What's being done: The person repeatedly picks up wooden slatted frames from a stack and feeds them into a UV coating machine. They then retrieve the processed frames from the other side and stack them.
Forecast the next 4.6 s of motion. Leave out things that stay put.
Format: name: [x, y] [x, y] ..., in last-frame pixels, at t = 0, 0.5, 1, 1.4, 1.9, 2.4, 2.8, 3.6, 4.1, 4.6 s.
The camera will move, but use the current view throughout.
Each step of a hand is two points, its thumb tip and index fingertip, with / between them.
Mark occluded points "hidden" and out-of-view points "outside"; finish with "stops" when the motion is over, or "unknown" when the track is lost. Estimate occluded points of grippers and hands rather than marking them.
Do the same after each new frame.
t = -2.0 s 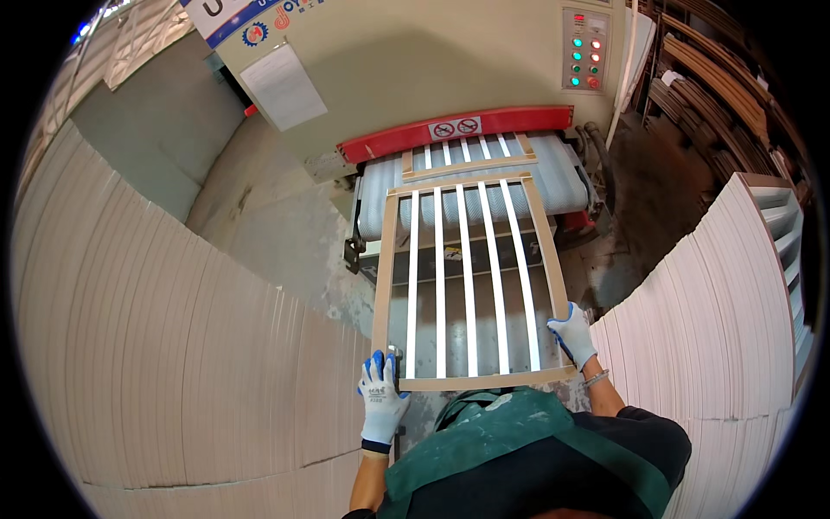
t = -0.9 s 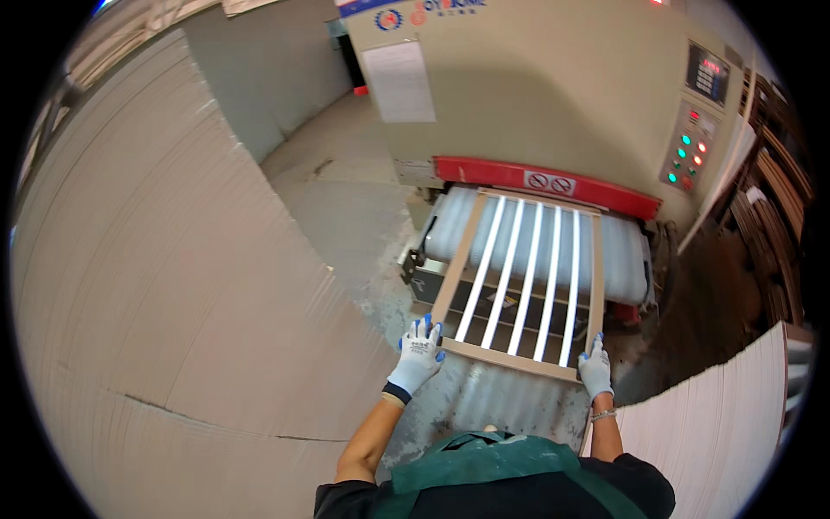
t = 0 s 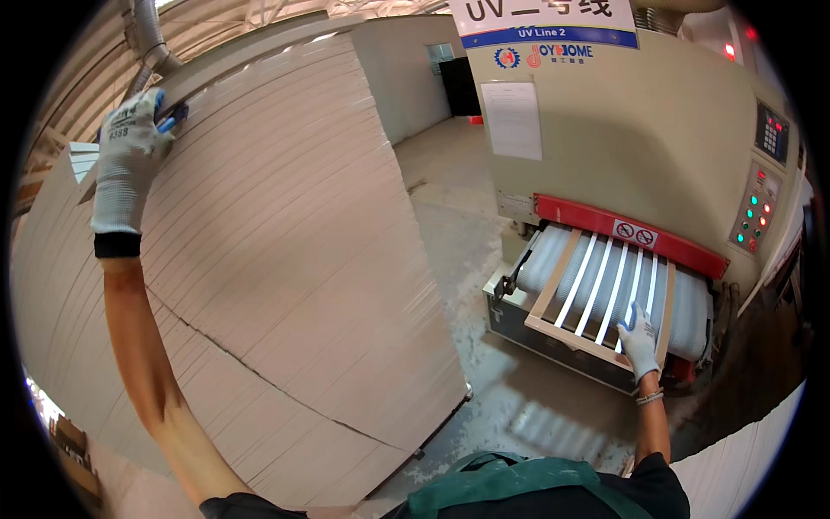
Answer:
wooden slatted frame: [240, 62] [251, 187] [448, 257] [580, 346] [602, 375] [613, 360] [616, 339] [617, 313] stops
wooden slatted frame: hidden hidden hidden hidden hidden hidden hidden [216, 63] [192, 78] [242, 247]
left hand: [164, 122]/[155, 83] [201, 339]/[171, 300] [307, 394]/[307, 371] [430, 416]/[437, 377] [464, 439]/[476, 400] [482, 416]/[490, 381] [494, 403]/[499, 368] [144, 132]/[112, 105] [95, 182]/[89, 134] [231, 419]/[220, 389]
right hand: [621, 326]/[636, 303] [542, 154]/[475, 166] [542, 345]/[551, 330] [613, 443]/[625, 437] [618, 468]/[628, 466] [630, 443]/[660, 426] [640, 425]/[661, 408] [656, 377]/[670, 360] [639, 320]/[651, 296] [513, 214]/[462, 228]

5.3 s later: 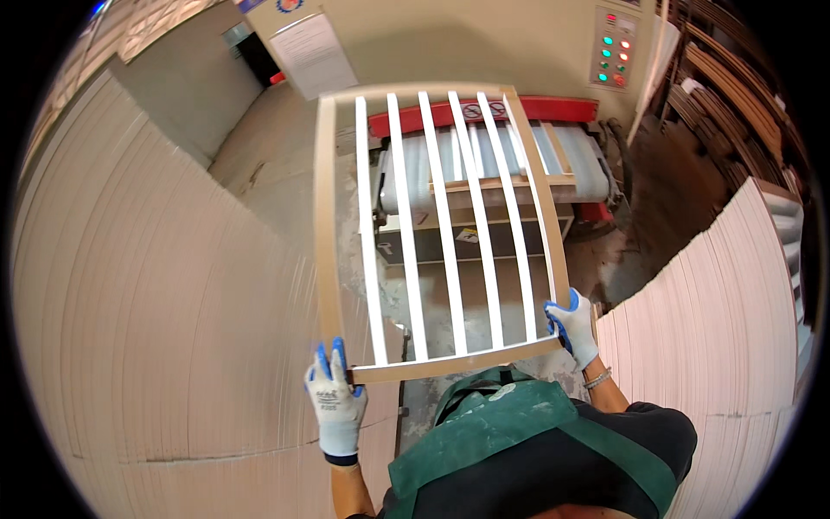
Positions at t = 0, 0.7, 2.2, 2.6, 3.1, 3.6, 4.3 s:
wooden slatted frame: [444, 227] [494, 261] [487, 207] [486, 197] [486, 177] stops
wooden slatted frame: hidden hidden hidden hidden hidden [93, 381] [475, 256]
left hand: [353, 377]/[337, 338] [408, 380]/[395, 342] [166, 306]/[135, 277] unknown
right hand: [547, 305]/[550, 295] [570, 342]/[576, 337] [564, 257]/[575, 232] [560, 235]/[568, 212] [511, 178]/[516, 159] [298, 231]/[292, 233] [568, 316]/[574, 306]

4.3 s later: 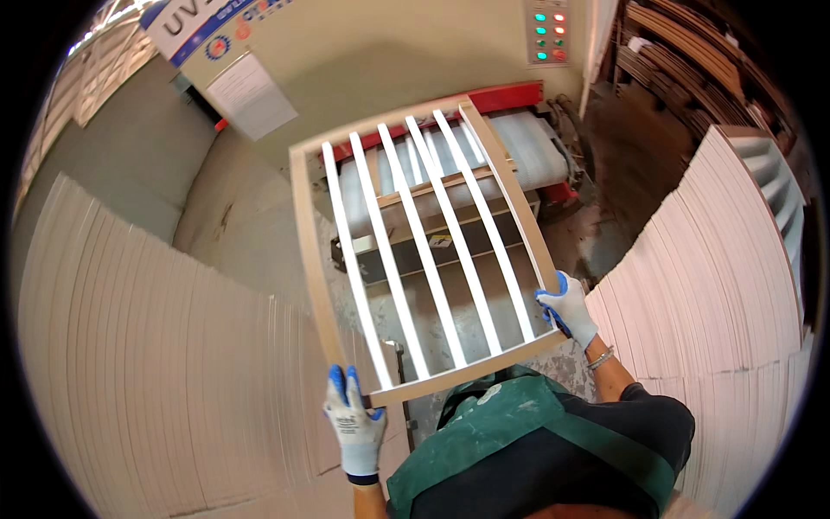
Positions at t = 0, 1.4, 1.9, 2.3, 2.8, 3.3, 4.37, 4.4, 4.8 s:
wooden slatted frame: [428, 253] [467, 227] [455, 215] [442, 208] [430, 190] [428, 168] stops
wooden slatted frame: hidden hidden hidden hidden hidden hidden [436, 287] [445, 289] [457, 281]
left hand: [377, 404]/[349, 370] [419, 352]/[400, 320] [300, 352]/[273, 321] unknown
right hand: [538, 295]/[542, 283] [551, 272]/[562, 241] [542, 252]/[551, 223] [531, 231]/[533, 205] [499, 192]/[500, 163] [253, 189]/[228, 234] [548, 331]/[554, 322] [552, 335]/[558, 327] [558, 330]/[565, 322]

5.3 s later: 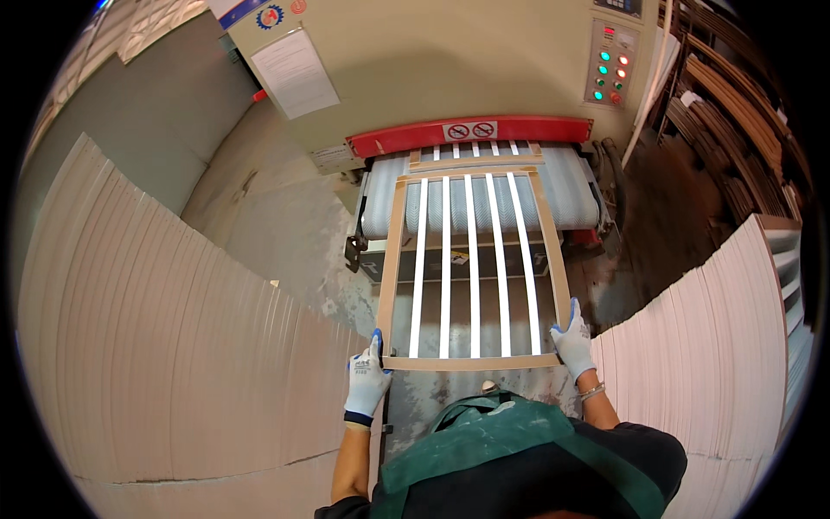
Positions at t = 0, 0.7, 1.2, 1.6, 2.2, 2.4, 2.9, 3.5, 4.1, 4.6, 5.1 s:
wooden slatted frame: [472, 262] [468, 233] [465, 205] [465, 193] [467, 168] [467, 168] [467, 168] [467, 168] [467, 168] [467, 168] hidden
wooden slatted frame: hidden hidden hidden hidden [109, 387] [152, 348] [402, 266] [484, 295] [490, 266] [487, 247] [481, 230]
left hand: [389, 365]/[375, 330] [339, 345]/[317, 316] unknown
right hand: [556, 329]/[576, 300] [548, 292]/[561, 263] [544, 255]/[552, 228] [533, 226]/[541, 198] [247, 182]/[215, 238] [288, 318]/[287, 298] [518, 325]/[523, 313] [569, 355]/[575, 351] [572, 327]/[591, 294] [569, 299]/[580, 275] [562, 270]/[570, 247]

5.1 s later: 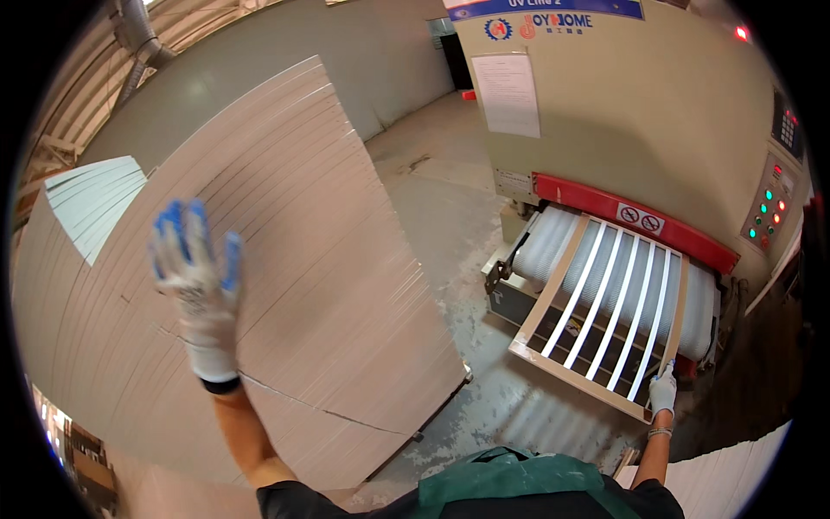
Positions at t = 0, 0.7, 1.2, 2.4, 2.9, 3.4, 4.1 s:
wooden slatted frame: [612, 305] [627, 245] [627, 245] [627, 245] [627, 245] [627, 245] hidden
wooden slatted frame: [220, 114] [180, 164] [216, 259] [563, 356] [579, 353] [590, 327] [596, 299]
left hand: [227, 239]/[194, 203] [117, 294]/[93, 270] [205, 420]/[180, 393] [442, 423]/[466, 400] [468, 420]/[489, 394] [488, 397]/[506, 370] [221, 323]/[186, 304]
right hand: [657, 377]/[674, 359] [617, 292]/[631, 271] [473, 193]/[418, 197] [596, 448]/[600, 449] [611, 436]/[615, 438] [628, 407]/[655, 389] [642, 363]/[662, 345]

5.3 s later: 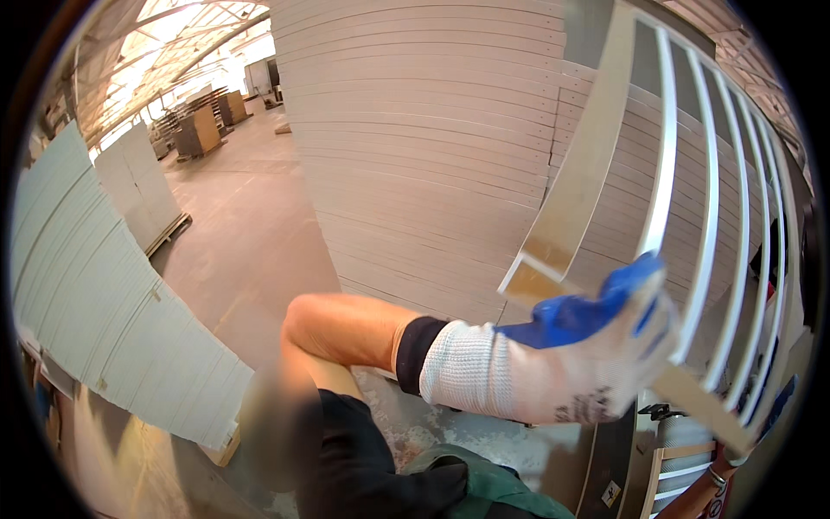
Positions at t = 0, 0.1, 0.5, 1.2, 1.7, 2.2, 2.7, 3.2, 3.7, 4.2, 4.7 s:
wooden slatted frame: [720, 234] [704, 247] [701, 384] [628, 471] [626, 480] [635, 477] [641, 483] [675, 447] stops
wooden slatted frame: hidden hidden hidden hidden hidden [611, 69] [611, 69] [647, 85] [691, 114] [677, 205] [673, 346]
left hand: [622, 352]/[643, 310] [566, 356]/[596, 335] [589, 352]/[625, 347] [557, 395]/[595, 387] [568, 413]/[602, 405] [582, 419]/[617, 411] [648, 274]/[661, 239] [612, 93]/[594, 57] [634, 104]/[639, 86] [542, 284]/[568, 255] [575, 248]/[597, 240]
right hand: [758, 399]/[763, 376] [752, 403]/[757, 380] [678, 481]/[685, 475] outside outside outside outside [655, 495]/[661, 497] [708, 445]/[706, 440] [732, 340]/[730, 320] [663, 401]/[667, 401]

